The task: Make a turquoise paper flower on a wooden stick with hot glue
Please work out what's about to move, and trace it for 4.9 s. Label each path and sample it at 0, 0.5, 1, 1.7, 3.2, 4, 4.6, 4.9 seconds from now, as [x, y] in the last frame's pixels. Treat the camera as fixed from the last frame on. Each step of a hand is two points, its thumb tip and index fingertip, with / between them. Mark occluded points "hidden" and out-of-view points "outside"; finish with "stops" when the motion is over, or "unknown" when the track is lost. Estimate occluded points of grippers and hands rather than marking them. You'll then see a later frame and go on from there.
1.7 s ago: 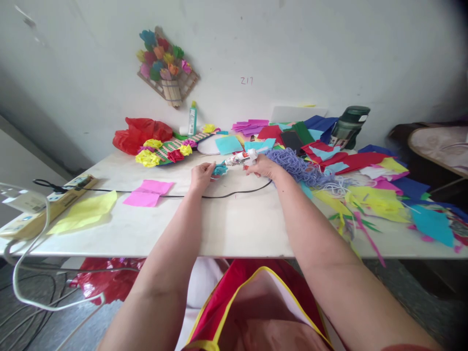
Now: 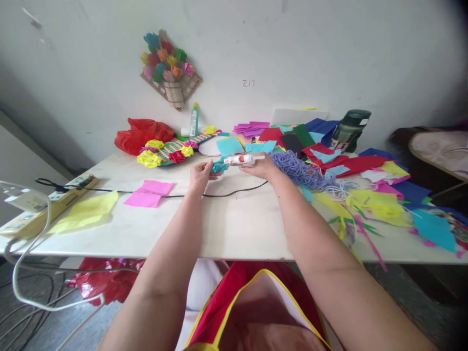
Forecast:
turquoise paper flower on wooden stick: [219, 168] [207, 158] [215, 163] [225, 172] [225, 171] stops
white hot glue gun: [242, 160] [240, 166] [230, 180] stops
left hand: [216, 158]/[216, 165] [197, 153]/[201, 161] [208, 154]/[209, 163] [222, 162]/[220, 170] [224, 174]/[222, 164] [220, 171]/[217, 161] stops
right hand: [240, 168]/[239, 160] [242, 172]/[240, 165] [237, 182]/[232, 175] [230, 167]/[227, 165] [230, 165]/[230, 166] [238, 161]/[239, 163] stops

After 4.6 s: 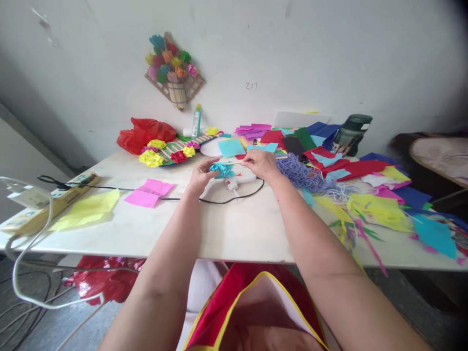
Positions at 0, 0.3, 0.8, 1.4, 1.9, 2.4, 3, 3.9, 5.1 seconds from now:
right hand: [242, 162]/[242, 164] [242, 162]/[243, 164] [243, 162]/[243, 164] [243, 162]/[244, 162] [243, 162]/[243, 163] [239, 165]/[235, 165] [240, 163]/[238, 164] [240, 162]/[239, 164] [233, 164]/[237, 171]

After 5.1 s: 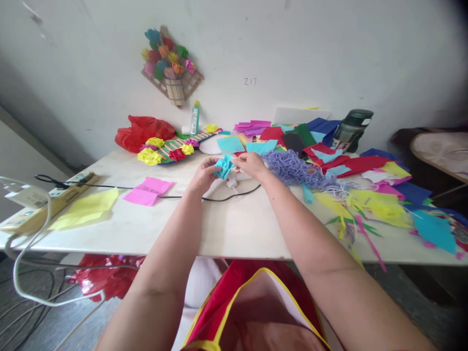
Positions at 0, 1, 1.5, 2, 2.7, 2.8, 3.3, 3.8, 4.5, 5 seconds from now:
turquoise paper flower on wooden stick: [224, 167] [222, 175] [221, 174] [220, 173] [222, 174] [223, 174] [223, 175] [218, 176] stops
left hand: [221, 168]/[219, 162] [220, 166]/[217, 170] [219, 165]/[215, 170] [219, 164]/[218, 168] [223, 165]/[221, 169] [223, 166]/[222, 170] [223, 167]/[223, 168] [218, 166]/[214, 169] [218, 167]/[215, 171] [218, 163]/[218, 167]
right hand: [232, 161]/[236, 168] [228, 164]/[237, 169] [229, 163]/[234, 168] [230, 159]/[230, 163] [229, 161]/[224, 159] [229, 162]/[223, 161] [228, 164]/[222, 163] stops

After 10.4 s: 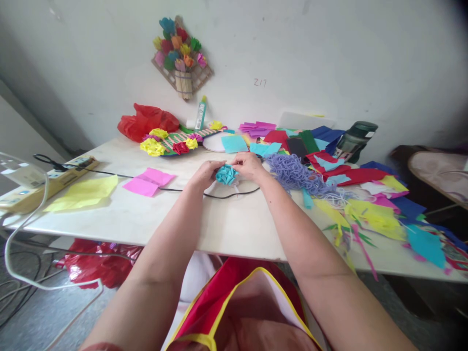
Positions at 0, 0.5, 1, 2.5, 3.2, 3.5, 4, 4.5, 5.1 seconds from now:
turquoise paper flower on wooden stick: [226, 175] [226, 174] [227, 173] [214, 157] [209, 155] [209, 155] [209, 154] [209, 153] [208, 150]
left hand: [227, 162]/[224, 166] [227, 163]/[223, 167] [228, 162]/[226, 167] [208, 152]/[208, 155] [201, 149]/[200, 153] [202, 149]/[200, 153] [201, 149]/[200, 153] [202, 148]/[200, 153] [202, 145]/[206, 144]
right hand: [233, 166]/[229, 167] [232, 166]/[228, 166] [234, 165]/[230, 167] [244, 156]/[236, 156] [229, 182]/[219, 185] [231, 182]/[222, 186] [231, 182]/[225, 188] [241, 174]/[232, 169] [240, 177]/[235, 168]

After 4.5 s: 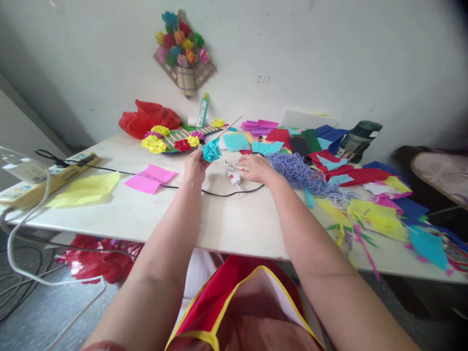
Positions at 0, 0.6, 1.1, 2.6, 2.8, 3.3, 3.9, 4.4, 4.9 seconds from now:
turquoise paper flower on wooden stick: [211, 151] [210, 147] [222, 152] [209, 149] [212, 147] [225, 157] [224, 162] [227, 164] [230, 165]
white hot glue gun: [234, 175] [233, 174] [235, 168] [233, 162] [234, 162] [260, 149] [288, 142] [258, 143] [257, 143]
left hand: [204, 146]/[202, 150] [204, 142]/[208, 142] [212, 143]/[219, 138] [201, 142]/[207, 134] [204, 140]/[208, 139] [220, 147]/[216, 156] [225, 152]/[221, 159] [228, 155]/[224, 161] [228, 154]/[227, 159]
right hand: [242, 173]/[234, 167] [241, 175]/[236, 167] [241, 169]/[234, 160] [233, 167]/[232, 159] [235, 167]/[234, 159] [252, 155]/[254, 153] [273, 145]/[273, 146] [247, 151]/[248, 150] [248, 153]/[249, 150]

